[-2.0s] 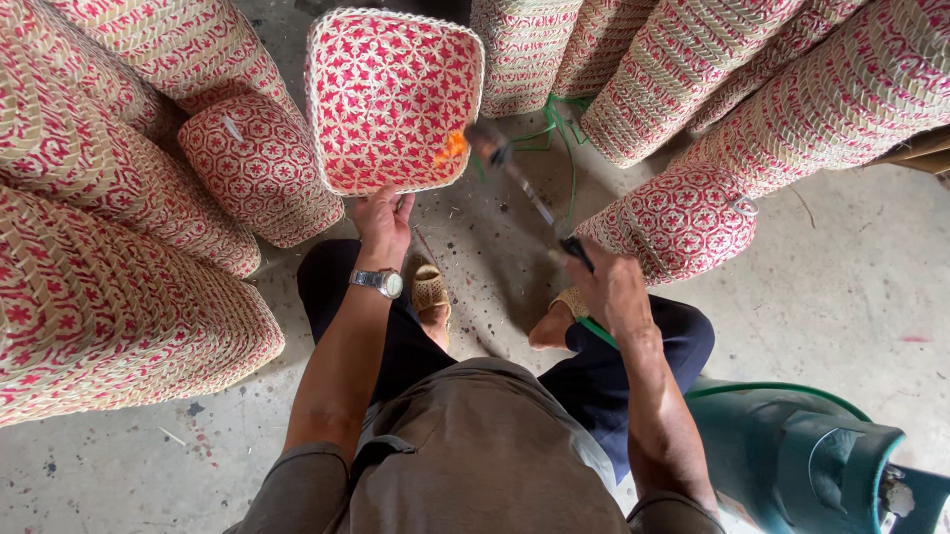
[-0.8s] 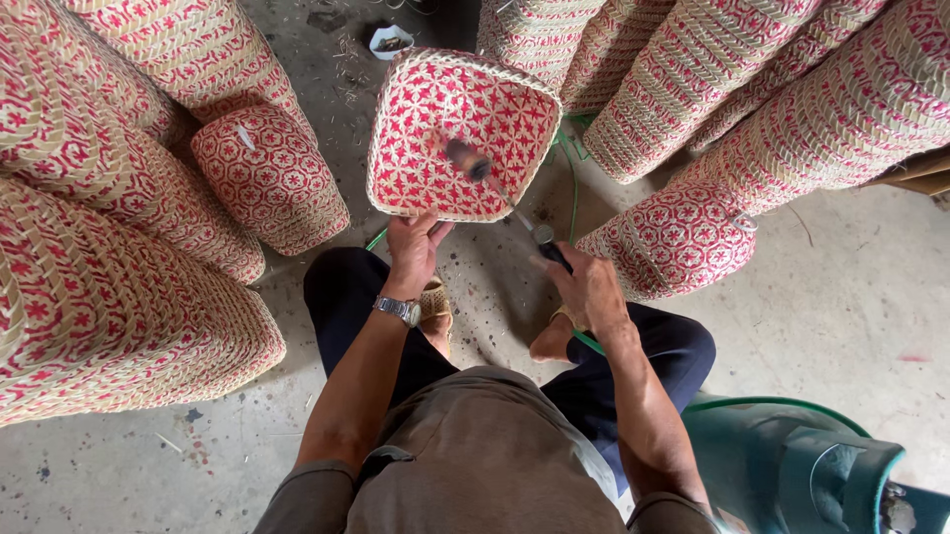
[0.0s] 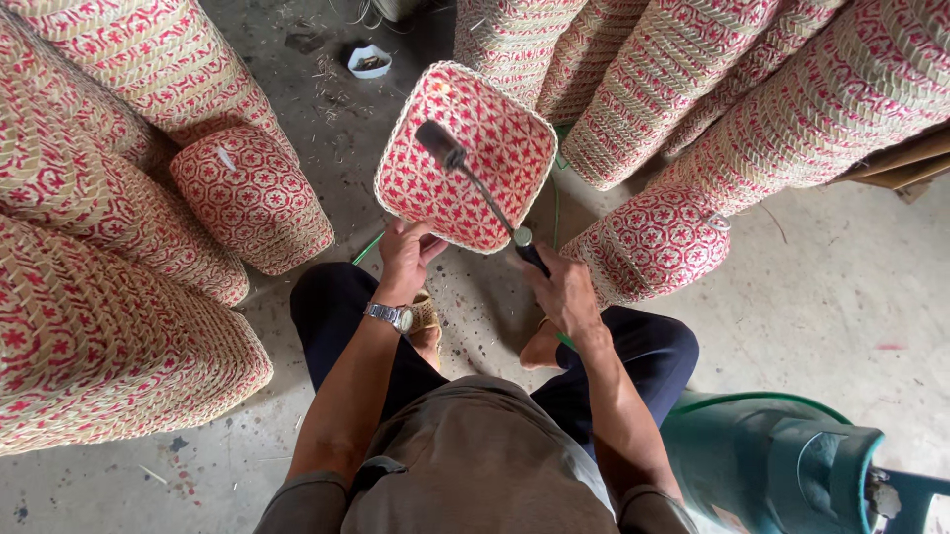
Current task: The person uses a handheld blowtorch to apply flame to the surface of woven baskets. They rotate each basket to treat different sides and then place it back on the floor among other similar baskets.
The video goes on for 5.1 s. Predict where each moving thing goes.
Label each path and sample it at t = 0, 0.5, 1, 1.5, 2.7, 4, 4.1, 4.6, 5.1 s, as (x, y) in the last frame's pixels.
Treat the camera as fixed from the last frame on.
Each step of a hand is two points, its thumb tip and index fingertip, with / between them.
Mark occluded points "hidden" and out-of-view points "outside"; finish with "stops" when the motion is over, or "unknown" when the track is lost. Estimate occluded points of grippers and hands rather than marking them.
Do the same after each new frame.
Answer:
gas blowtorch: (493, 205) (502, 214) (485, 198) (587, 158) (558, 191) (514, 227) (514, 226) (529, 163) (562, 187)
red-patterned woven basket: (465, 157) (475, 170) (460, 167) (468, 209) (379, 159) (339, 124) (344, 119) (406, 144) (339, 118)
left hand: (429, 221)/(423, 213) (411, 199)/(415, 196) (406, 202)/(406, 194) (410, 245)/(416, 241) (291, 173)/(300, 190) (294, 168)/(310, 150) (286, 164)/(300, 151) (355, 171)/(371, 162) (282, 166)/(291, 151)
right hand: (526, 270)/(529, 248) (534, 269)/(537, 248) (520, 261)/(526, 226) (551, 228)/(576, 242) (609, 244)/(616, 276) (551, 280)/(551, 273) (561, 273)/(562, 281) (575, 223)/(580, 235) (600, 245)/(597, 263)

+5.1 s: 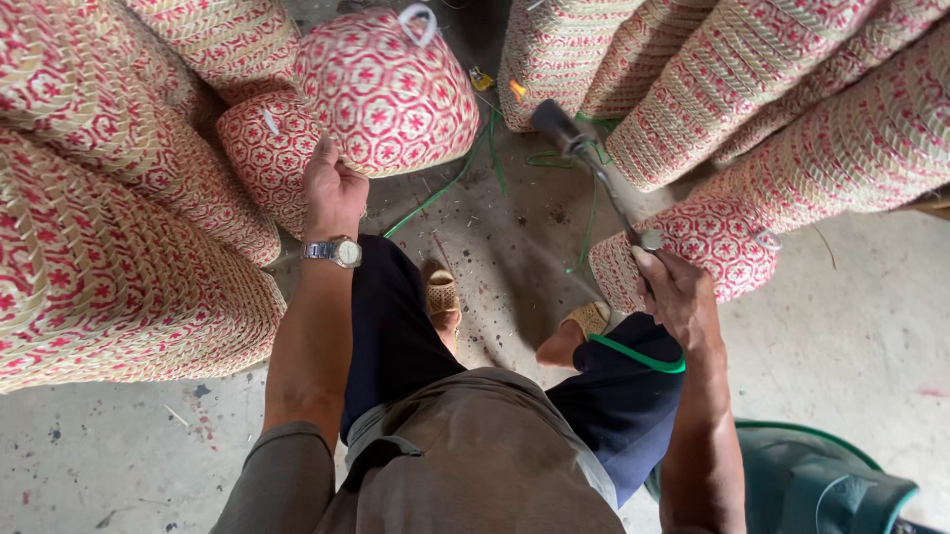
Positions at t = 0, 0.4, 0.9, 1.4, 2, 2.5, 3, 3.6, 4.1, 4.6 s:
gas blowtorch: (609, 190) (602, 181) (556, 164) (531, 148) (515, 146) (491, 156) (483, 167) (481, 169) (533, 162) (588, 189)
red-patterned woven basket: (386, 92) (323, 83) (263, 138) (256, 123) (254, 109) (238, 98) (250, 104) (262, 120) (279, 129) (279, 129)
left hand: (323, 135)/(334, 121) (272, 135)/(277, 114) (221, 175)/(217, 182) (273, 126)/(237, 103) (240, 86)/(213, 68) (235, 101)/(210, 75) (216, 68)/(200, 46) (310, 135)/(251, 81) (318, 190)/(266, 162) (354, 319)/(350, 318)
right hand: (641, 255)/(634, 273) (629, 242)/(624, 271) (587, 215)/(586, 245) (561, 198)/(563, 226) (547, 194)/(546, 215) (529, 207)/(532, 227) (515, 208)/(521, 224) (513, 211)/(520, 226) (558, 220)/(558, 242) (596, 251)/(588, 275)

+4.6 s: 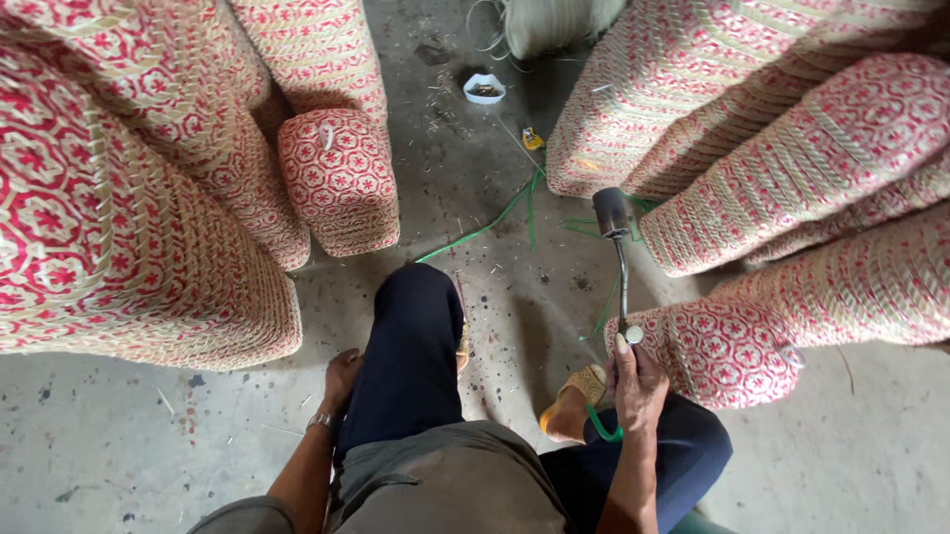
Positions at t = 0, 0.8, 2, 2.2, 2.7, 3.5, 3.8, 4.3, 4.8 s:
gas blowtorch: (622, 279) (677, 331) (774, 321) (814, 331) (840, 352) (826, 352) (728, 318) (689, 306) (696, 310)
red-patterned woven basket: (735, 355) (735, 355) (735, 355) (735, 355) (705, 343) (634, 214) (570, 182) (504, 200) (499, 198)
left hand: (366, 352)/(362, 349) (527, 177)/(562, 178) (648, 335)/(646, 334) (705, 360)/(711, 347) (772, 351)/(761, 344) (612, 180)/(625, 187) (526, 165)/(552, 156) (474, 139)/(485, 158) (489, 166)/(502, 153)
right hand: (620, 342)/(608, 364) (643, 395)/(644, 407) (736, 391)/(750, 383) (760, 400)/(774, 401) (781, 421)/(802, 421) (755, 394)/(755, 393) (716, 390)/(703, 384) (711, 399)/(703, 407) (709, 393)/(708, 396)

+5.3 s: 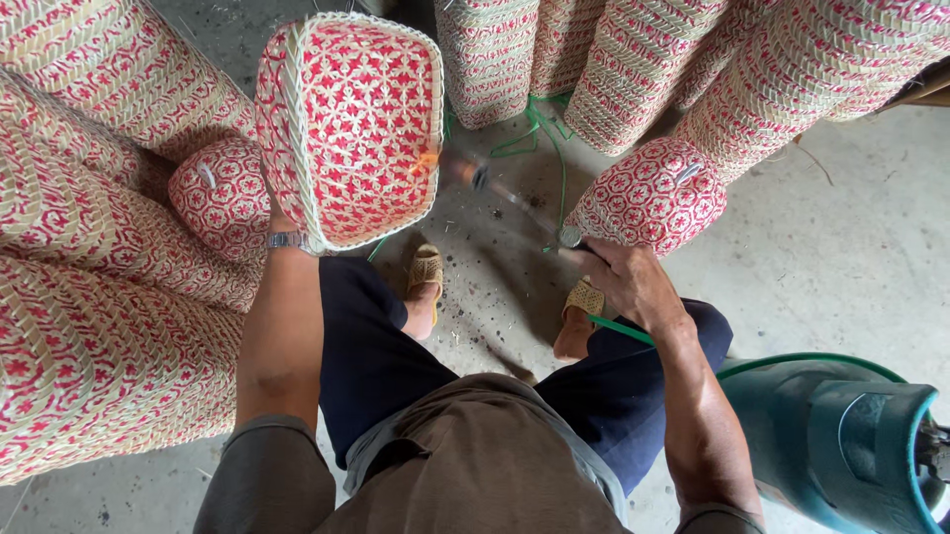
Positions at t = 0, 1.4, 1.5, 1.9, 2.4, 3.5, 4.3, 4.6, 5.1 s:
gas blowtorch: (522, 206) (535, 159) (527, 165) (530, 183) (480, 225) (459, 219) (482, 190) (463, 208) (518, 208)
red-patterned woven basket: (350, 133) (484, 259) (486, 265) (467, 223) (430, 184) (384, 158) (384, 161) (400, 167) (363, 138)
left hand: (313, 124)/(326, 102) (433, 194)/(416, 171) (442, 218)/(420, 216) (408, 241)/(415, 234) (398, 241)/(393, 231) (377, 234)/(367, 220) (379, 229)/(365, 217) (384, 227)/(377, 216) (329, 189)/(330, 184)
right hand: (581, 261)/(578, 242) (564, 234)/(581, 222) (563, 236)/(579, 220) (565, 248)/(578, 247) (506, 274)/(520, 271) (493, 264)/(512, 260) (509, 241)/(528, 247) (504, 257)/(510, 243) (558, 260)/(564, 270)

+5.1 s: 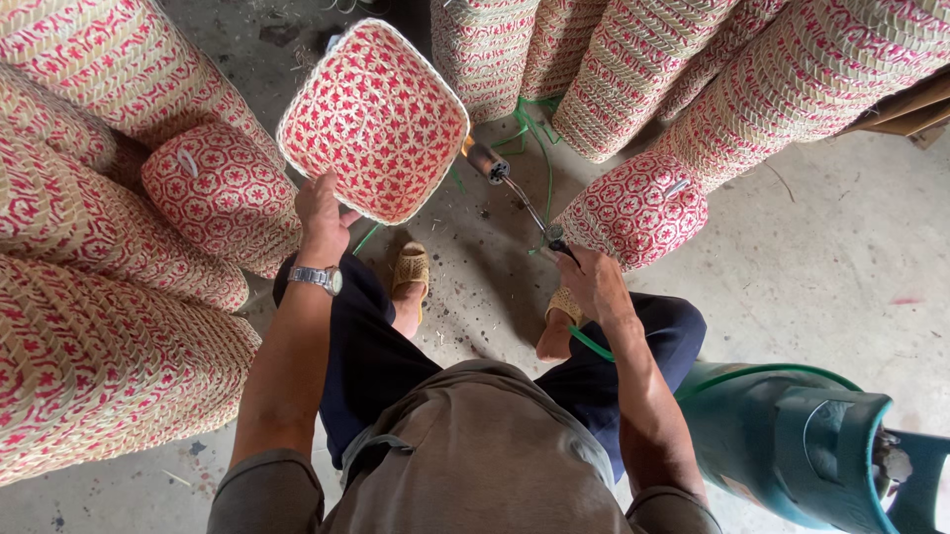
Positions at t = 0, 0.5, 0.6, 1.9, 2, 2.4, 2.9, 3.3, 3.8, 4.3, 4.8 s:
gas blowtorch: (525, 203) (534, 192) (535, 184) (490, 194) (477, 204) (501, 207) (502, 238) (484, 141) (568, 121) (555, 106) (599, 113)
red-patterned woven basket: (373, 122) (391, 138) (394, 146) (461, 179) (456, 164) (431, 143) (394, 127) (413, 161) (452, 215) (470, 271) (473, 249)
left hand: (331, 172)/(330, 168) (337, 156)/(333, 157) (339, 153)/(330, 155) (398, 175)/(397, 170) (390, 164)/(388, 163) (370, 163)/(369, 150) (346, 164)/(335, 148) (357, 165)/(332, 155) (400, 190)/(393, 193) (469, 236)/(468, 213) (468, 224)/(482, 199)
right hand: (563, 256)/(567, 266) (565, 244)/(573, 267) (567, 243)/(570, 267) (526, 251)/(522, 250) (523, 255)/(515, 254) (531, 248)/(531, 245) (549, 281)/(547, 271) (528, 211)/(522, 204) (583, 215)/(590, 228) (570, 198)/(582, 205) (588, 210)/(603, 224)

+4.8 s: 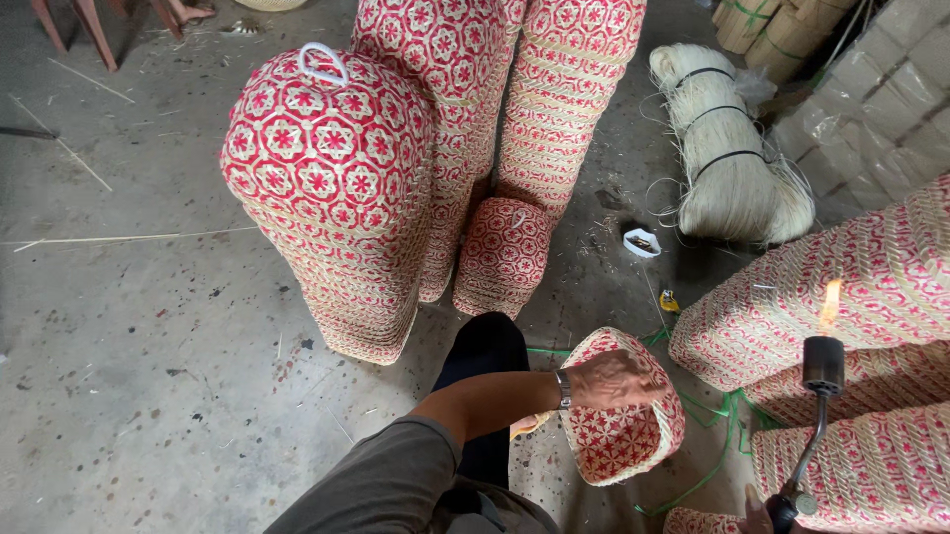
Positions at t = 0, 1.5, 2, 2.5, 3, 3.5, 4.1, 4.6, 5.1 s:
gas blowtorch: (818, 430) hidden hidden (803, 423) (796, 435) (736, 412) (764, 421) stops
red-patterned woven basket: (622, 406) (611, 412) (612, 400) (617, 390) (635, 294) (649, 255) (621, 290) (605, 287) (602, 268)
left hand: (637, 389)/(667, 386) (607, 399)/(595, 405) (601, 388)/(602, 388) (602, 379)/(604, 388) (607, 302)/(612, 290) (612, 280)/(628, 269) (589, 248)/(598, 237) (570, 231)/(576, 223) (553, 211)/(568, 214)

